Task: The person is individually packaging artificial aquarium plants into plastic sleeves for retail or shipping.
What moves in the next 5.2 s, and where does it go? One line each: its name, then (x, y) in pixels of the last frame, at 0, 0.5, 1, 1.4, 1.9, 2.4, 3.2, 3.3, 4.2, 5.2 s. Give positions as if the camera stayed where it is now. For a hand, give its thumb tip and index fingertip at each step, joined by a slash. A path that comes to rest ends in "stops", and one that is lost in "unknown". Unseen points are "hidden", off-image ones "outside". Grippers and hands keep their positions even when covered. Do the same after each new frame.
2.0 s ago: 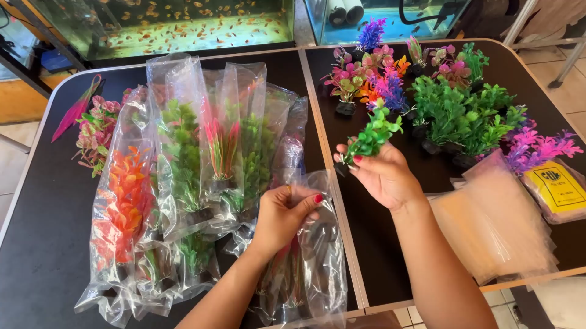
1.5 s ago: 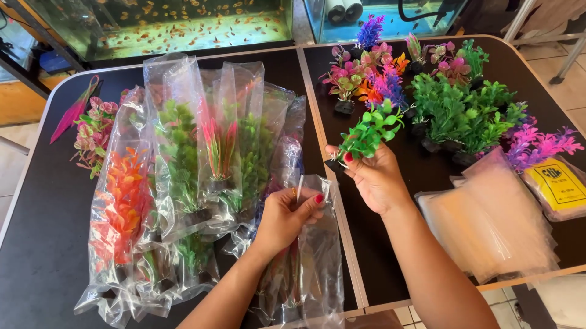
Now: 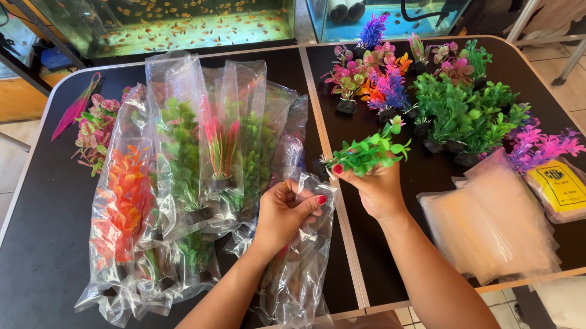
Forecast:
small green artificial plant with pink tip: (363, 155) (359, 155) (356, 153) (344, 158) (332, 162) (325, 164) (321, 164) (319, 164) (316, 164) (311, 170)
left hand: (328, 196)/(314, 201) (318, 192)/(309, 191) (316, 187)/(314, 186) (320, 191)/(317, 185) (321, 193)/(318, 188) (321, 190)/(316, 185) (312, 184)/(308, 178) (312, 185)/(307, 175) (308, 181)/(303, 182) (310, 181)/(304, 174)
right hand: (335, 167)/(344, 158) (332, 168)/(340, 161) (331, 173)/(339, 159) (327, 179)/(331, 162) (321, 184)/(328, 173) (323, 187)/(320, 168) (329, 172)/(328, 148) (329, 175)/(326, 151) (329, 174)/(329, 138) (321, 185)/(315, 158)

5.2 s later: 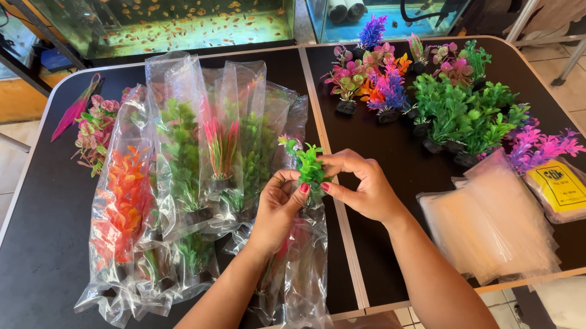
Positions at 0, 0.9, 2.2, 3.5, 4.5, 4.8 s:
small green artificial plant with pink tip: (310, 171) (303, 167) (311, 181) (320, 182) (313, 169) (313, 179)
clear plastic sleeve: (307, 256) (320, 247) (357, 228) (310, 257) (335, 240) (352, 239)
left hand: (310, 181)/(304, 175) (295, 178)/(291, 182) (319, 194)/(312, 193) (311, 189)/(306, 191) (307, 186)/(306, 187) (313, 208)/(305, 203)
right hand: (321, 186)/(315, 159) (318, 180)/(317, 179) (339, 168)/(331, 150) (326, 185)/(330, 180) (328, 177)/(326, 174) (327, 187)/(330, 185)

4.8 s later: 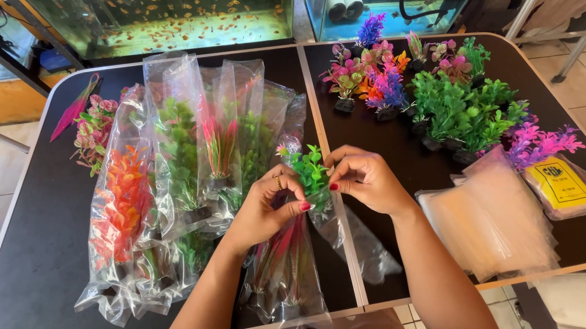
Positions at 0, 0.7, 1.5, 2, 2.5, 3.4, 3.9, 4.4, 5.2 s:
small green artificial plant with pink tip: (311, 176) (316, 184) (312, 193) (316, 182) (312, 182) (315, 202) (313, 205) (310, 194) (318, 188)
clear plastic sleeve: (350, 236) (320, 258) (332, 254) (328, 245) (330, 242) (329, 260) (310, 258) (319, 240) (338, 230)
left hand: (311, 205)/(303, 200) (306, 194)/(304, 191) (302, 195)/(297, 206) (304, 189)/(299, 192) (307, 192)/(302, 188) (305, 190)/(302, 196) (301, 188)/(298, 195) (305, 186)/(296, 188) (312, 191)/(307, 182)
right hand: (326, 185)/(329, 182) (329, 190)/(334, 191) (327, 187)/(332, 193) (326, 182)/(329, 186) (320, 186)/(328, 183) (322, 193)/(330, 195) (324, 195)/(331, 194) (315, 191)/(315, 184) (322, 172)/(325, 174)

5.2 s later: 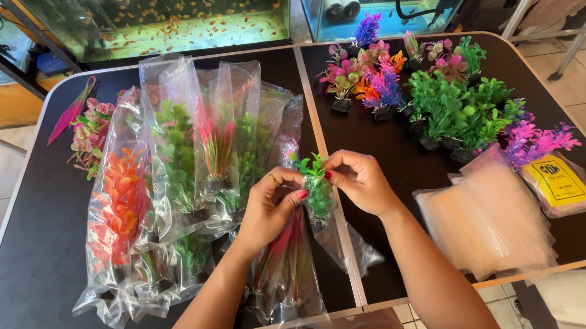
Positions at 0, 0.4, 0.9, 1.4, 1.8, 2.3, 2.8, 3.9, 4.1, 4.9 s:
small green artificial plant with pink tip: (316, 188) (315, 186) (316, 190) (312, 187) (314, 192) (314, 193) (311, 183) (309, 201) (310, 201) (314, 206)
clear plastic sleeve: (337, 230) (337, 230) (332, 239) (321, 237) (338, 236) (340, 229) (335, 218) (323, 243) (329, 238) (331, 240)
left hand: (310, 192)/(305, 183) (300, 186)/(297, 186) (303, 188)/(296, 186) (300, 183)/(293, 183) (312, 197)/(303, 194) (290, 180)/(290, 185) (297, 188)/(300, 179) (291, 181)/(295, 185) (293, 182)/(293, 185) (305, 194)/(297, 196)
right hand: (321, 172)/(323, 174) (322, 165)/(320, 168) (319, 172)/(318, 174) (313, 200)/(306, 163) (319, 202)/(308, 163) (322, 206)/(314, 179) (311, 204)/(313, 155) (312, 188)/(311, 186) (315, 181)/(317, 185) (316, 184)/(321, 187)

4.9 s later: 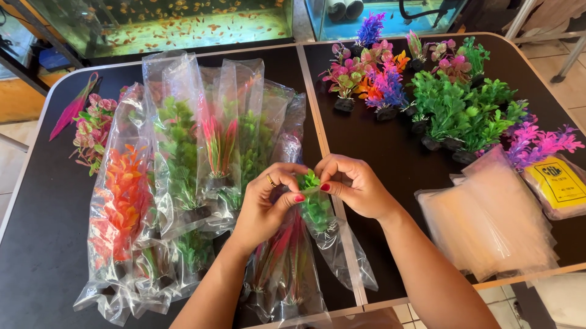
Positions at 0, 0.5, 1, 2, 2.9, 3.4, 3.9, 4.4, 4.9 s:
small green artificial plant with pink tip: (315, 206) (313, 216) (293, 191) (297, 198) (307, 194) (308, 191) (313, 184) (308, 182) (312, 194)
clear plastic sleeve: (332, 239) (327, 239) (309, 208) (315, 218) (321, 197) (320, 196) (320, 187) (318, 185) (324, 199)
left hand: (306, 194)/(298, 196) (299, 189)/(294, 196) (265, 167)/(263, 173) (278, 173)/(272, 181) (295, 180)/(278, 182) (292, 179)/(281, 185) (296, 182)/(292, 174) (281, 179)/(270, 170) (296, 191)/(279, 182)
right hand: (318, 184)/(323, 187) (316, 184)/(319, 187) (310, 224)/(294, 173) (305, 225)/(287, 190) (310, 213)/(305, 190) (318, 207)/(312, 195) (316, 196)/(310, 185) (315, 200)/(312, 191) (318, 216)/(316, 208)

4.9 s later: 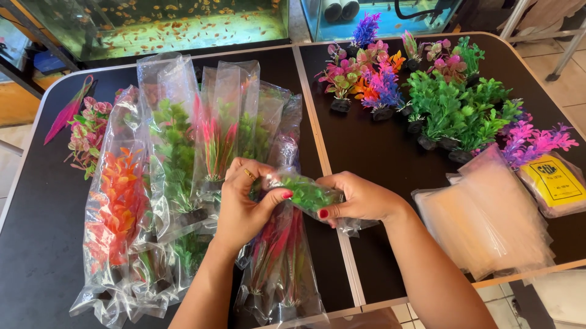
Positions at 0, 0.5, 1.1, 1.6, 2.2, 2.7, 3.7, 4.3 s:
small green artificial plant with pink tip: (309, 195) (306, 196) (307, 191) (312, 211) (313, 230) (318, 228) (319, 194) (332, 195)
clear plastic sleeve: (320, 200) (319, 201) (316, 197) (315, 212) (314, 228) (318, 226) (324, 185) (337, 183)
left hand: (292, 192)/(275, 183) (269, 179)/(276, 185) (284, 183)/(272, 183) (278, 181)/(272, 187) (296, 190)/(282, 196) (292, 190)/(283, 190) (326, 229)/(318, 210) (320, 242)/(316, 226)
right hand: (315, 217)/(312, 209) (319, 208)/(324, 216) (320, 207)/(304, 202) (309, 219)/(297, 210) (307, 211)/(301, 214) (310, 201)/(302, 209) (342, 152)/(329, 147) (370, 136)/(353, 136)

